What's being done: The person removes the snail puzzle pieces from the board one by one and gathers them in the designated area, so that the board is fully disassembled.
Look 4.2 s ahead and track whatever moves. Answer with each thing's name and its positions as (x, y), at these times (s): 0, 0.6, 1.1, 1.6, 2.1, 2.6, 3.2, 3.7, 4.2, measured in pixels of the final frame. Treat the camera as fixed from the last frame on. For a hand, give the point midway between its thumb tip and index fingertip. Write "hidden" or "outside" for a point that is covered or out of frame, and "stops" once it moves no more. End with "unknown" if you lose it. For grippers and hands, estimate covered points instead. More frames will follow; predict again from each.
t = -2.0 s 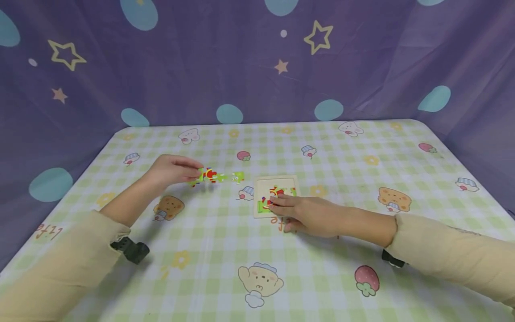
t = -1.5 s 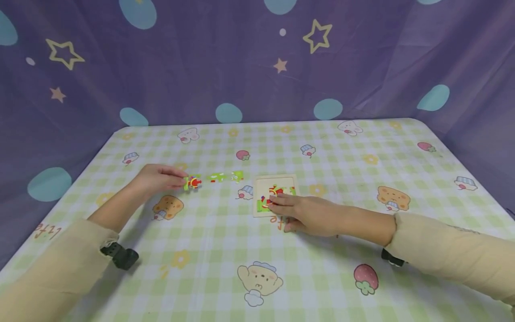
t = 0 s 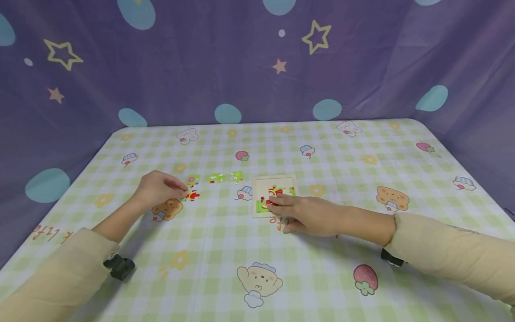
red and yellow striped puzzle piece: (275, 191) (275, 191) (275, 191) (275, 191) (275, 192) (274, 190) (269, 186) (254, 188) (231, 182)
left hand: (181, 192) (187, 173) (237, 176) (264, 185) (268, 187) (269, 183) (262, 180) (247, 180) (223, 174)

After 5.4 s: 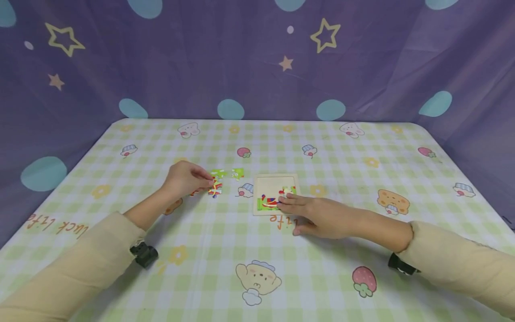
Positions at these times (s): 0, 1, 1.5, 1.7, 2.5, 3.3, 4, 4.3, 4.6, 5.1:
white and green puzzle piece: (287, 191) (287, 191) (287, 191) (287, 191) (287, 191) (289, 191) (290, 191) (290, 190) (282, 184) (245, 188)
left hand: (206, 182) (207, 183) (205, 185) (205, 184) (250, 176) (279, 185) (282, 188) (283, 186) (273, 178) (238, 183)

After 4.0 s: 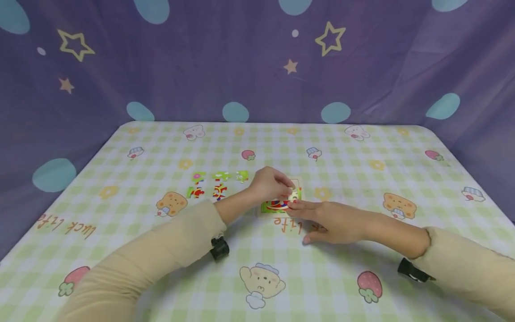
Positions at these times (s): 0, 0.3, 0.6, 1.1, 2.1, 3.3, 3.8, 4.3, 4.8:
white and green puzzle piece: (295, 193) (294, 192) (287, 186) (249, 190) (242, 193) hidden hidden hidden hidden
left hand: (287, 191) (287, 188) (277, 181) (242, 185) (234, 190) (264, 206) (264, 206) (264, 209) (259, 206)

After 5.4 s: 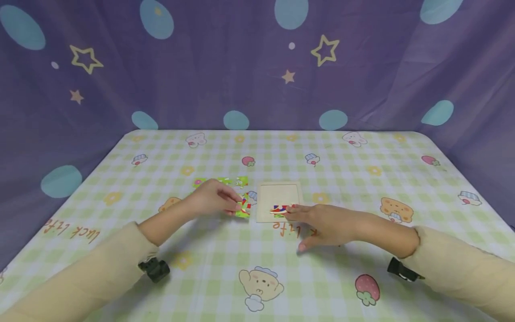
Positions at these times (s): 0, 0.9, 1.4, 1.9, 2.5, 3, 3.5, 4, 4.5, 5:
green corner puzzle piece with red stripe: (242, 208) (194, 206) (191, 213) stops
left hand: (234, 206) (188, 201) (184, 211) (184, 212) (206, 197) (258, 202) (273, 212) (272, 212) (272, 208) (271, 207)

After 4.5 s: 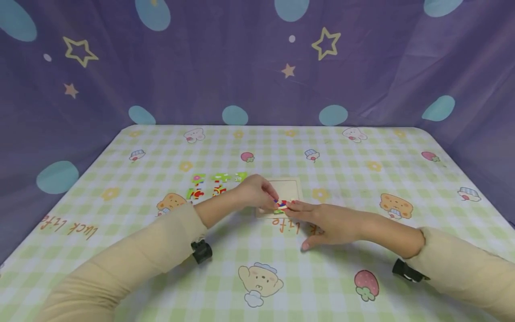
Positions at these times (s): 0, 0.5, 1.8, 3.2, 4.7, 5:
red, blue and white puzzle piece: (281, 206) (280, 206) (231, 207) (218, 209) stops
left hand: (272, 205) (271, 204) (221, 205) (208, 205) (278, 209) (285, 209)

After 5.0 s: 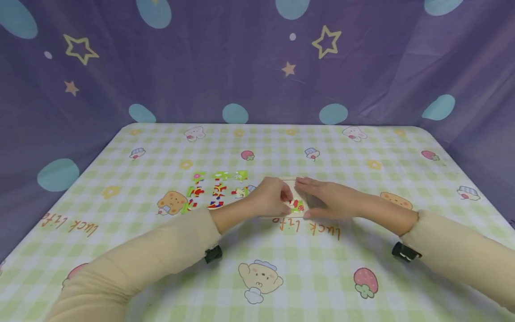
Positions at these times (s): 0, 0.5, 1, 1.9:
green corner puzzle piece with pink flower: (297, 206) (298, 205) (297, 205) (254, 202)
left hand: (285, 207) (287, 205) (288, 200) (246, 197)

